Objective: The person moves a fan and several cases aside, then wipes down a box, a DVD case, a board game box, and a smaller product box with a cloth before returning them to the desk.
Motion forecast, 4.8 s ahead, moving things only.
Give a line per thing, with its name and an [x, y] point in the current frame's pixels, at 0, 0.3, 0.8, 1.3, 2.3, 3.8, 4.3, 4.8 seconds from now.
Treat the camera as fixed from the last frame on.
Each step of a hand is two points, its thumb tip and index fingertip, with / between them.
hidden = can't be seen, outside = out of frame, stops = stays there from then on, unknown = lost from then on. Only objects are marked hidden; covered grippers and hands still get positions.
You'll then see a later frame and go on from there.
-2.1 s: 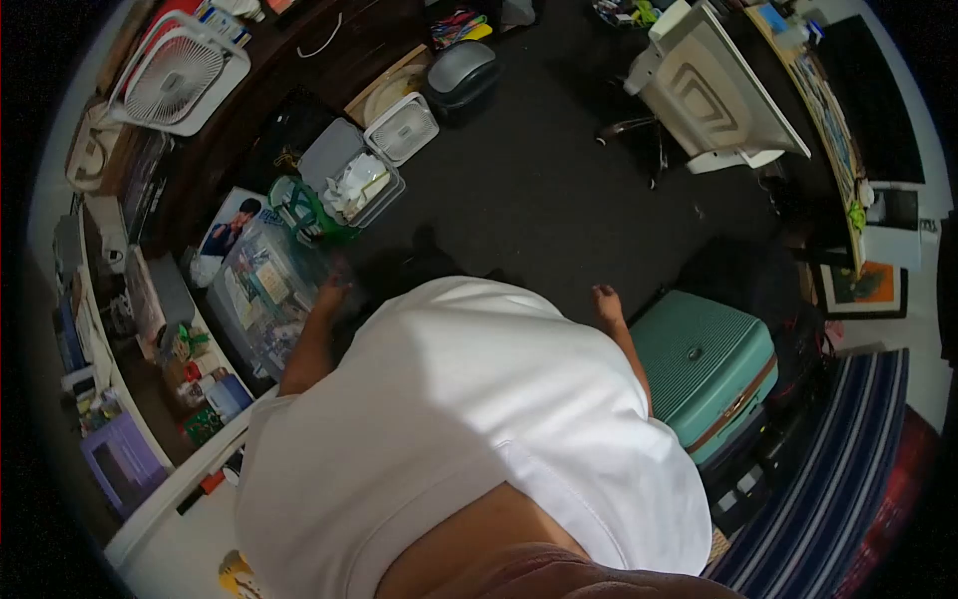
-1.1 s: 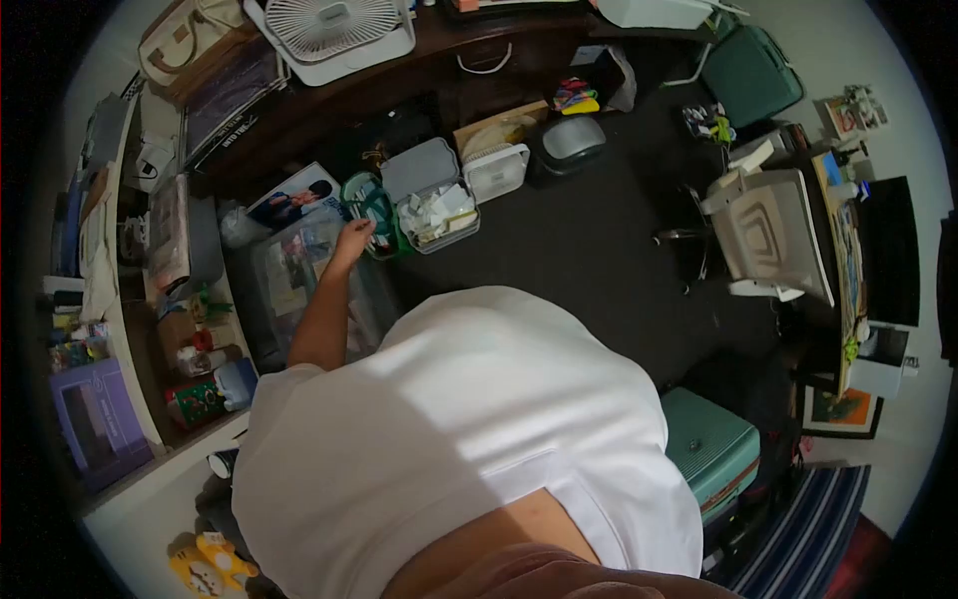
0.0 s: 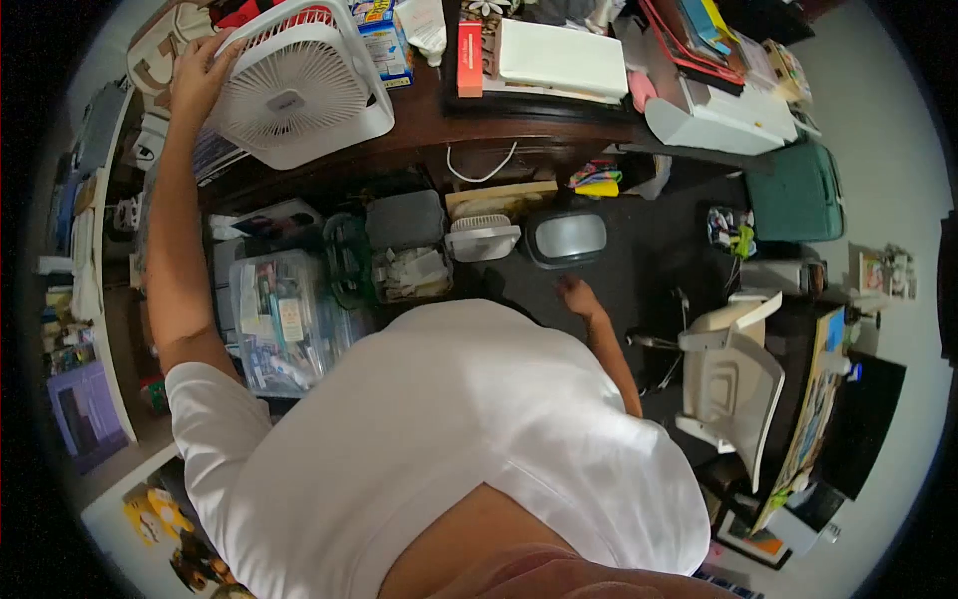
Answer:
white box fan: [296, 90] [294, 96] [289, 109] [289, 101] [293, 86] [293, 86] [282, 109] [272, 108]
round pink case: [641, 90] [641, 90] [641, 90] [637, 81] [659, 95] [767, 102] stops
flat white rectangular case: [561, 58] [561, 58] [561, 58] [561, 58] [561, 58] [577, 62] [604, 70] [604, 70]
left hand: [239, 44]/[229, 30] [234, 45]/[220, 38] [227, 58]/[215, 56] [224, 58]/[216, 52] [398, 117]/[360, 97] [358, 77]/[328, 65] [212, 148]/[205, 147] [202, 150]/[198, 156]
right hand: [558, 285]/[563, 277] [559, 253]/[564, 244] [586, 212]/[585, 211] [644, 92]/[647, 74] [676, 96]/[676, 99] [646, 78]/[634, 82] [667, 107]/[654, 108] [668, 107]/[655, 109]

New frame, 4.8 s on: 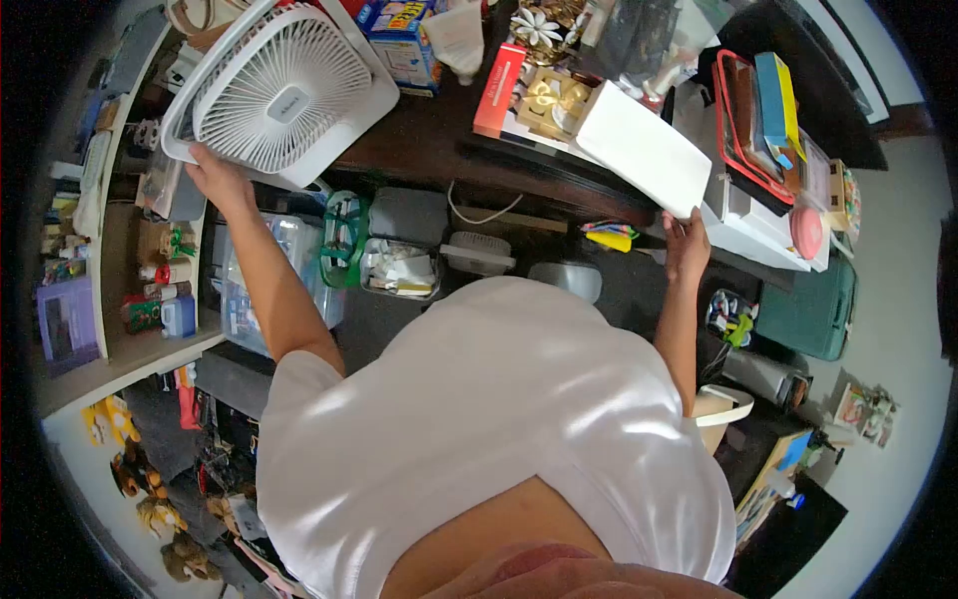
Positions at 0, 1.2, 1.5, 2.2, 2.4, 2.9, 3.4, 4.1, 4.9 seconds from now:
flat white rectangular case: [644, 148] [857, 253] [854, 236] [821, 185] stops
clear zip bag with dark contents: [644, 40] [644, 40] [644, 40] [644, 40] [644, 40] [644, 40] [644, 40] [645, 43] [584, 88]
left hand: [193, 148]/[194, 143] [225, 165]/[228, 156] [225, 160]/[237, 144] [241, 179]/[254, 162] [361, 162]/[359, 163] [471, 131]/[462, 117] [462, 130]/[452, 111] [411, 161]/[414, 152] [576, 190]/[561, 107]
right hand: [698, 212]/[684, 207] [836, 319]/[831, 300] [841, 294]/[835, 277] [793, 230]/[796, 240] [677, 193]/[683, 190] [659, 179]/[666, 178] [659, 145]/[686, 141] [704, 24]/[700, 26] [718, 56]/[711, 51]

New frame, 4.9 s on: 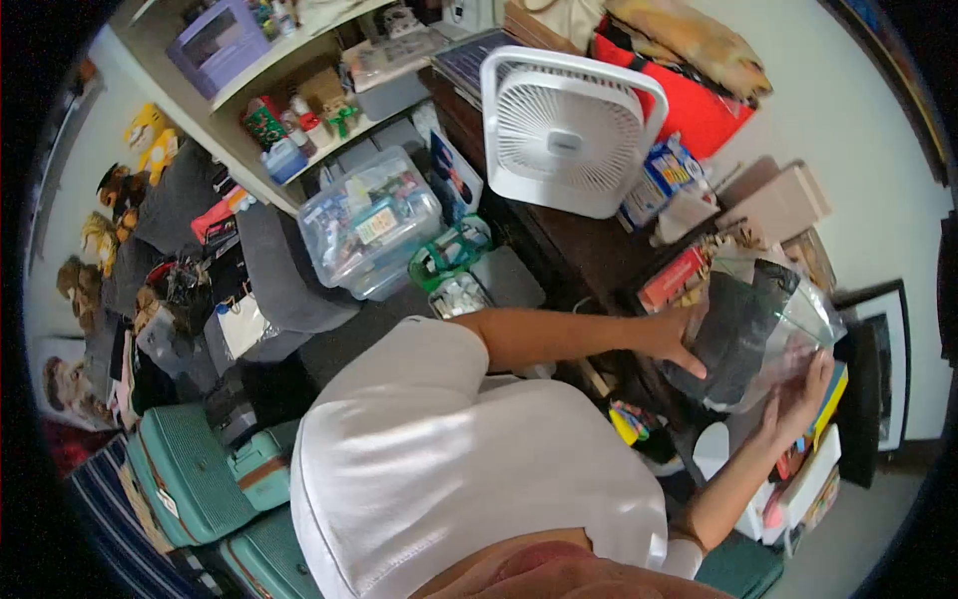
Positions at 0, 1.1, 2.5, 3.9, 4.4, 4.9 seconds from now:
clear zip bag with dark contents: [753, 332] [642, 298] [577, 268] [597, 292] [590, 289] [571, 292]
left hand: [695, 379]/[721, 326] [623, 291]/[633, 255] [573, 232]/[568, 214] [600, 280]/[608, 257] [590, 280]/[598, 255] [566, 287]/[566, 263]
right hand: [818, 359]/[817, 354] [711, 343]/[717, 334] unknown

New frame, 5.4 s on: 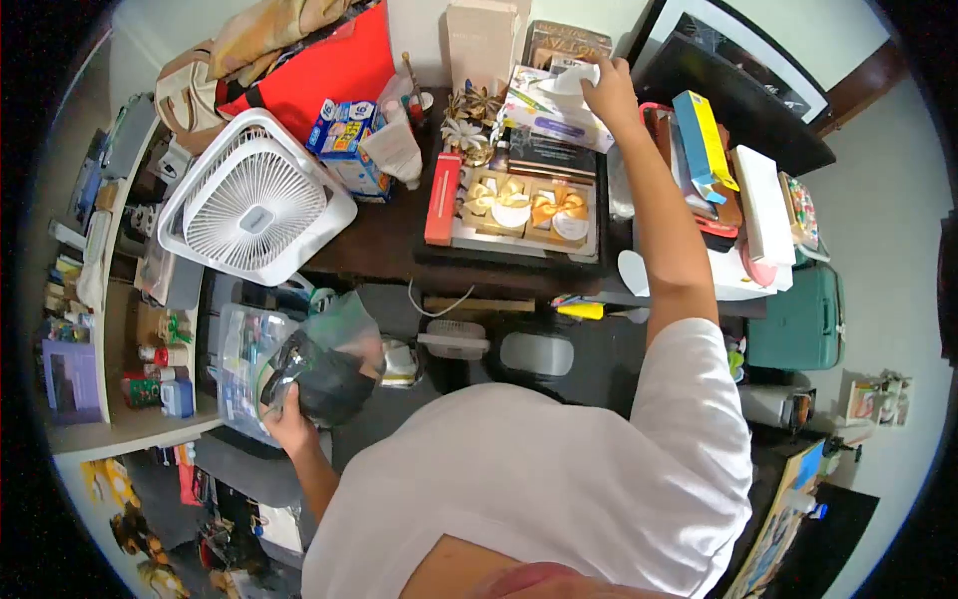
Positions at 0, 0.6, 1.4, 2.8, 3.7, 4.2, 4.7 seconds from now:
clear zip bag with dark contents: [323, 367] [333, 341] [324, 345] [336, 229] [365, 207] stops
tissue box: [557, 109] [557, 109] [557, 109] [570, 178] [647, 238] [768, 180] [770, 185]
white tissue sheet: [576, 82] [539, 183] outside hidden hidden hidden hidden
left hand: [292, 384]/[276, 373] [294, 369]/[274, 359] [291, 372]/[271, 361] [299, 250]/[296, 245] [364, 233]/[336, 221] [369, 245]/[329, 231] [451, 285]/[426, 253]
right hand: [585, 82]/[586, 58] outside [424, 582]/[351, 572] [575, 208]/[603, 190] [645, 302]/[676, 283] [759, 184]/[780, 184] [604, 233]/[616, 219]

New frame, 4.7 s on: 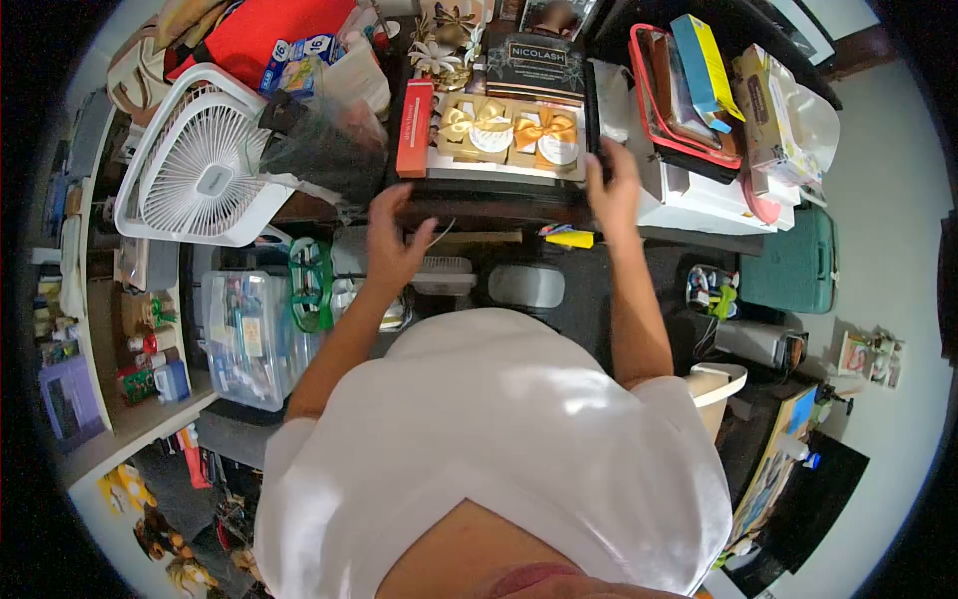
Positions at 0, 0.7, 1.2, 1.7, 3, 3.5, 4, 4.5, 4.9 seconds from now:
small gift box with pale gold bow: [474, 127] [482, 128] [486, 143] [490, 140] stops
small gift box with orange bow: [545, 136] [543, 134] [547, 148] [554, 148] stops
white and beige office chair: [714, 397] [714, 397] [714, 397] [714, 397] [714, 397] [714, 397] [714, 397] [702, 520] [693, 470]
left hand: [427, 221]/[397, 187] [488, 133]/[446, 97] [484, 144]/[454, 120] [483, 151]/[463, 131] [475, 163]/[455, 135] [427, 245]/[422, 253] [533, 321]/[530, 322] [622, 445]/[620, 438] [637, 450]/[629, 444]
right hand: [598, 156]/[610, 141] [545, 131]/[577, 115] [560, 139]/[584, 128] [586, 166]/[603, 154] [580, 172]/[590, 159] [602, 332]/[595, 330] [612, 457]/[620, 448] [670, 577]/[678, 572] [679, 559]/[682, 554]

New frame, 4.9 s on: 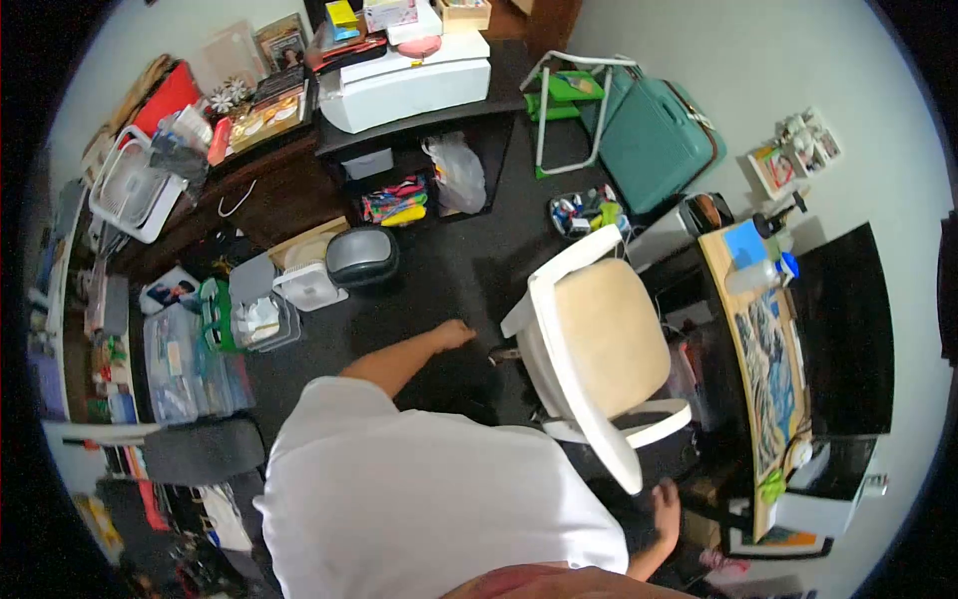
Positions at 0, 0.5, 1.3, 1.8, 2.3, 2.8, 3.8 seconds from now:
lime green cloth: [771, 487] [781, 486] [765, 473] [480, 572] [252, 352] [210, 179] [279, 105]
left hand: [475, 336]/[469, 337] [496, 402]/[485, 400] [445, 504]/[437, 499] [469, 517]/[484, 476] [272, 339]/[280, 306] [229, 199]/[225, 187] [273, 97]/[273, 100]
right hand: [663, 489]/[668, 482] [765, 482]/[783, 479] [780, 466]/[780, 464] [542, 502]/[531, 499] [309, 330]/[292, 316] [241, 197]/[246, 200] [316, 103]/[317, 105]

